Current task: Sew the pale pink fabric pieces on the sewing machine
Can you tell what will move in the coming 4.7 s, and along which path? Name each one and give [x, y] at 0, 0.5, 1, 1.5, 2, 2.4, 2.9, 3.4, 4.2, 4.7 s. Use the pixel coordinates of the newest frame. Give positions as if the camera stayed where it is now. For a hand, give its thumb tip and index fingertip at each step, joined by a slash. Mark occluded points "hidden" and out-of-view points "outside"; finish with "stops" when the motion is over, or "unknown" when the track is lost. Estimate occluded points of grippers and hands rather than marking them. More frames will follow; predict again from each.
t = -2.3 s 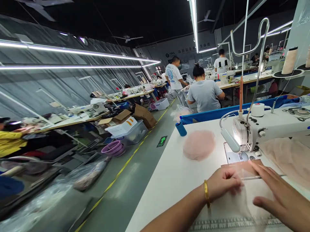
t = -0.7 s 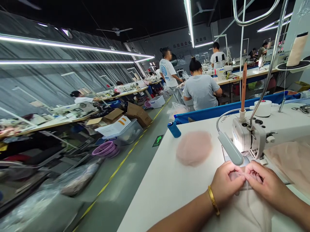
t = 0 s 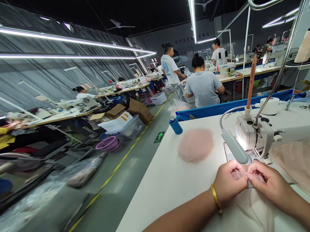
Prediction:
sheer pale pink fabric piece: [248, 198] [248, 197] [249, 198] [251, 193] [252, 189] [252, 188] [253, 189] [249, 167] [251, 180] [249, 178]
left hand: [249, 181]/[242, 177] [250, 180]/[244, 178] [242, 173]/[242, 176] [244, 174]/[245, 179] [246, 175]/[246, 173] [247, 174]/[244, 173] [252, 216]/[246, 187] [240, 174]/[246, 169] [246, 188]/[246, 191] [243, 179]/[244, 182]
right hand: [248, 175]/[251, 181] [248, 174]/[252, 181] [247, 169]/[255, 177] [250, 168]/[249, 172] [253, 169]/[248, 170] [255, 165]/[246, 161] [259, 202]/[249, 178] [258, 166]/[254, 172] [260, 190]/[267, 198] [257, 182]/[258, 187]

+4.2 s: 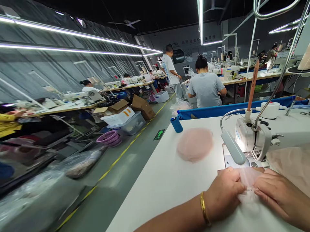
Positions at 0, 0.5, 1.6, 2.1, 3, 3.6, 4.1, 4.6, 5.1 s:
sheer pale pink fabric piece: [248, 184] [246, 181] [245, 169] [247, 182] [247, 176] [247, 177] [247, 176] [246, 176] [245, 174]
left hand: [242, 191]/[242, 195] [239, 182]/[240, 185] [243, 173]/[243, 175] [240, 188]/[243, 191] [237, 180]/[238, 184] [238, 183]/[240, 187] stops
right hand: [256, 194]/[263, 203] [254, 186]/[255, 191] [254, 168]/[247, 168] [254, 199]/[255, 198] [259, 180]/[247, 179] [259, 182]/[248, 183] [258, 184]/[246, 182] [258, 182]/[247, 181] [256, 176]/[245, 174]

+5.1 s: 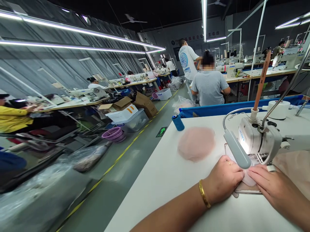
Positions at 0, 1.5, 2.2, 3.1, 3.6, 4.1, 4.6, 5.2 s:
sheer pale pink fabric piece: [248, 175] [250, 186] [249, 184] [246, 181] [248, 176] [251, 178] [250, 176] [249, 167]
right hand: [260, 178]/[248, 175] [258, 186]/[247, 183] [260, 183]/[249, 182] [260, 204]/[249, 185] [255, 178]/[252, 185] [258, 195]/[254, 191] [259, 188]/[254, 187] [252, 173]/[250, 177]

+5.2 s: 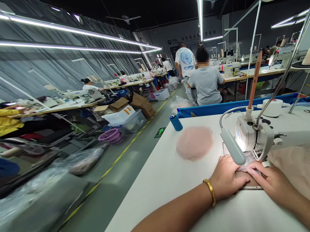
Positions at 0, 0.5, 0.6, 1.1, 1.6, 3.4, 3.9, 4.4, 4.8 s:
sheer pale pink fabric piece: [246, 164] [245, 173] [245, 172] [244, 169] [243, 164] outside [248, 223] [236, 201] [235, 191]
left hand: [245, 177]/[242, 174] [243, 186]/[244, 190] [242, 185]/[244, 189] [240, 174]/[242, 176] [240, 169]/[238, 167] outside [239, 207]/[243, 182] [217, 182]/[215, 183] [244, 183]/[231, 180]
right hand: [249, 170]/[248, 174] [254, 188]/[247, 186] [254, 186]/[248, 184] [254, 175]/[246, 175] [251, 169]/[243, 161] outside/[248, 196] [246, 200]/[241, 189] [252, 195]/[246, 176] [242, 186]/[239, 171]

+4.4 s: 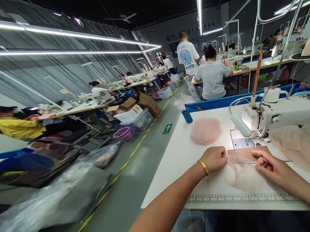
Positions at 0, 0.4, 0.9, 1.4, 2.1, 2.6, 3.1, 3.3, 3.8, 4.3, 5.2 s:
sheer pale pink fabric piece: [242, 171] [241, 163] [238, 157] [239, 157] [241, 159] [243, 161] [245, 162] [246, 162] [247, 164] [246, 165] [249, 162]
left hand: [226, 158]/[224, 159] [248, 157]/[238, 155] [241, 145]/[234, 146] [241, 140]/[236, 144] [238, 155]/[236, 154] [243, 153]/[245, 155] [245, 153]/[247, 156] [244, 154]/[248, 156] [246, 157]/[243, 157] [248, 157]/[245, 155] [242, 148]/[244, 150]
right hand: [254, 165]/[250, 154] [246, 158]/[244, 150] [247, 149]/[244, 146] [249, 147]/[245, 147] [248, 148]/[247, 155] [245, 154]/[244, 155] [247, 153]/[247, 158] [247, 152]/[247, 158] [248, 153]/[249, 160] [249, 153]/[251, 160] [250, 149]/[250, 151]

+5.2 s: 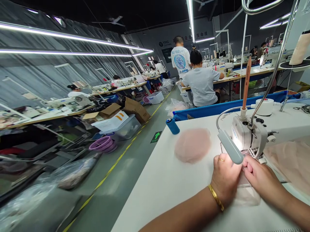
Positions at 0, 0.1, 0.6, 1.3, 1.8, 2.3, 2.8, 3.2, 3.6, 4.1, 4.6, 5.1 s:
sheer pale pink fabric piece: [245, 186] [246, 185] [244, 181] [243, 173] [242, 168] [238, 164] [243, 172] [244, 172] [242, 167] [242, 168] [240, 163] [239, 164]
left hand: [236, 168]/[239, 169] [239, 171]/[240, 177] [238, 172]/[239, 175] [247, 185]/[238, 172] [238, 172]/[240, 170] [235, 167]/[236, 171] [236, 183]/[238, 184] [239, 182]/[240, 184] [236, 175]/[238, 177] [235, 173]/[235, 178] [234, 167]/[233, 169] [243, 177]/[232, 174]
right hand: [245, 167]/[245, 170] [245, 168]/[245, 172] [249, 169]/[243, 171] [252, 170]/[243, 165] [248, 168]/[244, 172] [247, 163]/[244, 167] [252, 180]/[248, 185] [255, 180]/[252, 186] [256, 174]/[246, 175] [255, 173]/[245, 173] [253, 168]/[242, 165] [254, 168]/[244, 161]

